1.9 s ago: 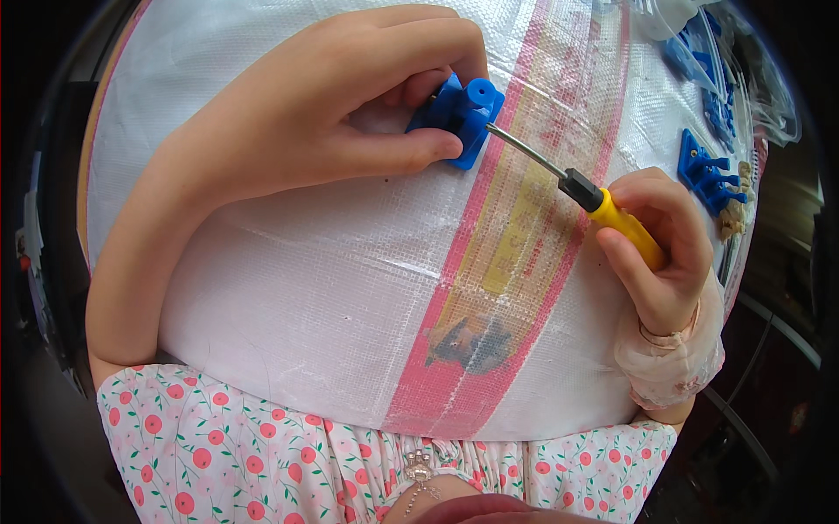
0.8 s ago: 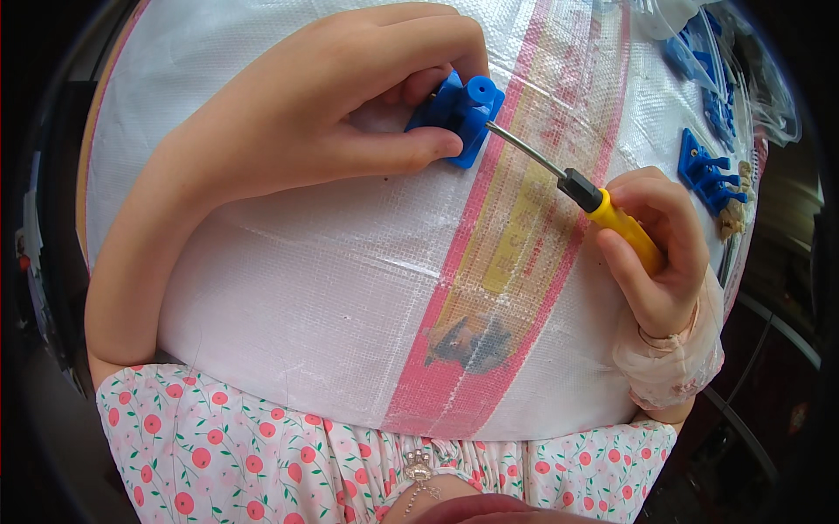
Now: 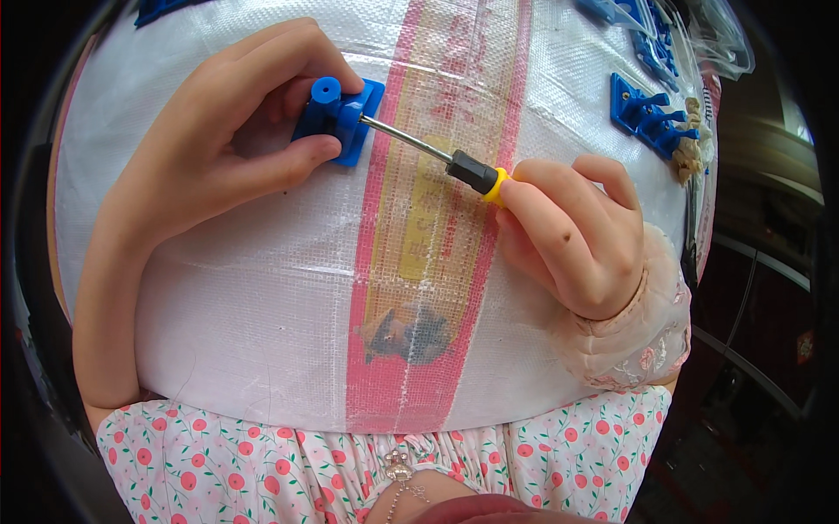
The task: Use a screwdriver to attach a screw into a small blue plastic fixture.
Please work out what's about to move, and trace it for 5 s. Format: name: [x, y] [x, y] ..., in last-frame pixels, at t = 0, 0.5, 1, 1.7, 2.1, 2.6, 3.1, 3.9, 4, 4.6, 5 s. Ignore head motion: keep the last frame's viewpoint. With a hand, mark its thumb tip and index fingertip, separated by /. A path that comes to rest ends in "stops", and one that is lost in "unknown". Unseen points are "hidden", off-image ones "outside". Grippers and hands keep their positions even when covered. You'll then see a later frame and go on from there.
yellow and black screwdriver: [473, 173] [474, 182] [473, 179] [489, 170] [487, 166] [489, 157] [488, 163] [494, 157] stops
right hand: [501, 199]/[503, 186] [507, 214]/[507, 198] [507, 209]/[509, 192] [524, 213]/[533, 161] [514, 207]/[525, 150] [532, 196]/[539, 145] [533, 197]/[526, 171] [528, 204]/[538, 151] [523, 203]/[536, 155] [522, 197]/[541, 141] [526, 208]/[542, 119]

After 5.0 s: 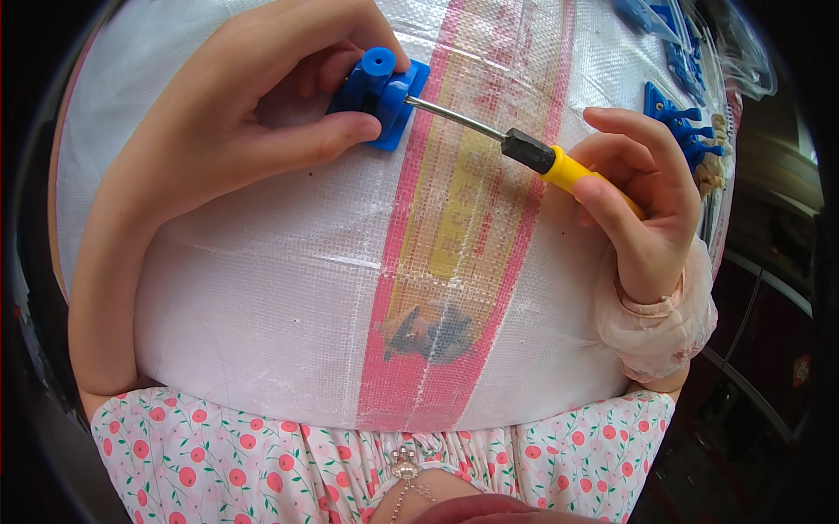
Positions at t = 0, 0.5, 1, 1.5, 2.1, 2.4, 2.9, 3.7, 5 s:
left hand: [350, 135]/[376, 77] [350, 135]/[382, 76] [346, 136]/[371, 79] [345, 129]/[381, 71] [381, 147]/[391, 84] [385, 153]/[398, 87] [394, 150]/[404, 85] [380, 152]/[390, 87] [382, 153]/[396, 91]
right hand: [561, 205]/[584, 117] [566, 201]/[583, 157] [564, 199]/[590, 152] [553, 194]/[583, 137] [561, 196]/[583, 144] [550, 200]/[576, 144] [549, 201]/[585, 140] [550, 215]/[559, 190] [545, 209]/[558, 167]

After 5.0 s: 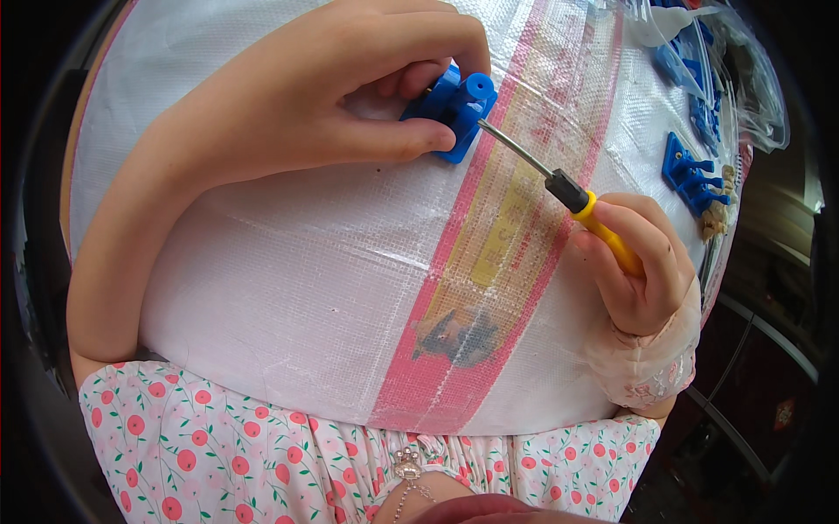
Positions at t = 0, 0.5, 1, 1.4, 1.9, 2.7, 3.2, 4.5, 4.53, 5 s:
left hand: [443, 163]/[462, 107] [436, 160]/[440, 114] [441, 164]/[440, 113] [444, 163]/[445, 112] [443, 162]/[439, 111] [445, 147]/[443, 106] [447, 145]/[450, 101] [438, 144]/[442, 104] [441, 145]/[446, 104] [445, 138]/[455, 95]
right hand: [571, 235]/[592, 200] [577, 239]/[583, 227] [581, 238]/[587, 241] [584, 243]/[583, 231] [574, 234]/[591, 221] [587, 230]/[597, 244] [601, 234]/[600, 217] [597, 244]/[574, 205] [598, 246]/[572, 208] [588, 225]/[572, 191]

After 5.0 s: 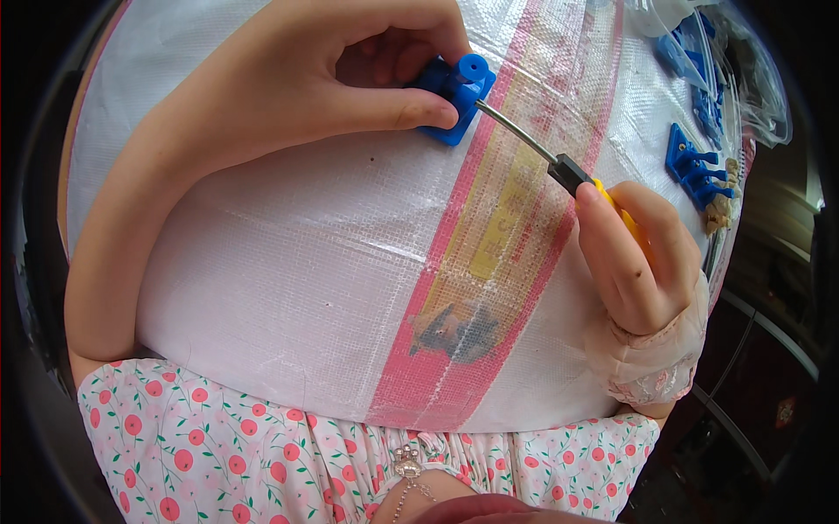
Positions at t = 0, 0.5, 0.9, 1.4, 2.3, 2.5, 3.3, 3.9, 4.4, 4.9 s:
left hand: [435, 132]/[446, 86] [439, 127]/[446, 83] [427, 125]/[432, 88] [426, 126]/[428, 92] [435, 125]/[428, 87] [429, 123]/[429, 86] [427, 128]/[432, 91] [437, 128]/[433, 86] [424, 128]/[400, 86] [416, 135]/[388, 90]
right hand: [588, 222]/[570, 187] [588, 223]/[586, 180] [588, 214]/[584, 175] [582, 221]/[582, 173] [618, 192]/[565, 172] [603, 224]/[573, 169] [590, 249]/[580, 191] [589, 239]/[576, 200] [584, 229]/[591, 187] [590, 215]/[573, 164]

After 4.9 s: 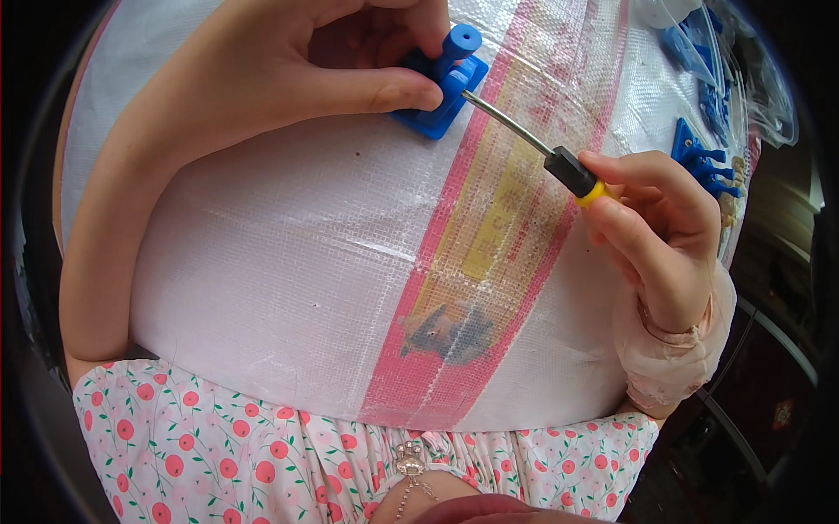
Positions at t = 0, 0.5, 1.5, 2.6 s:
yellow and black screwdriver: [570, 173] [572, 178] [573, 184] [595, 195]
left hand: [416, 120]/[386, 73] [418, 124]/[391, 79] [420, 108]/[403, 60] [425, 112]/[405, 69]
right hand: [598, 207]/[581, 154] [607, 205]/[571, 167] [595, 225]/[579, 170] [635, 218]/[597, 174]

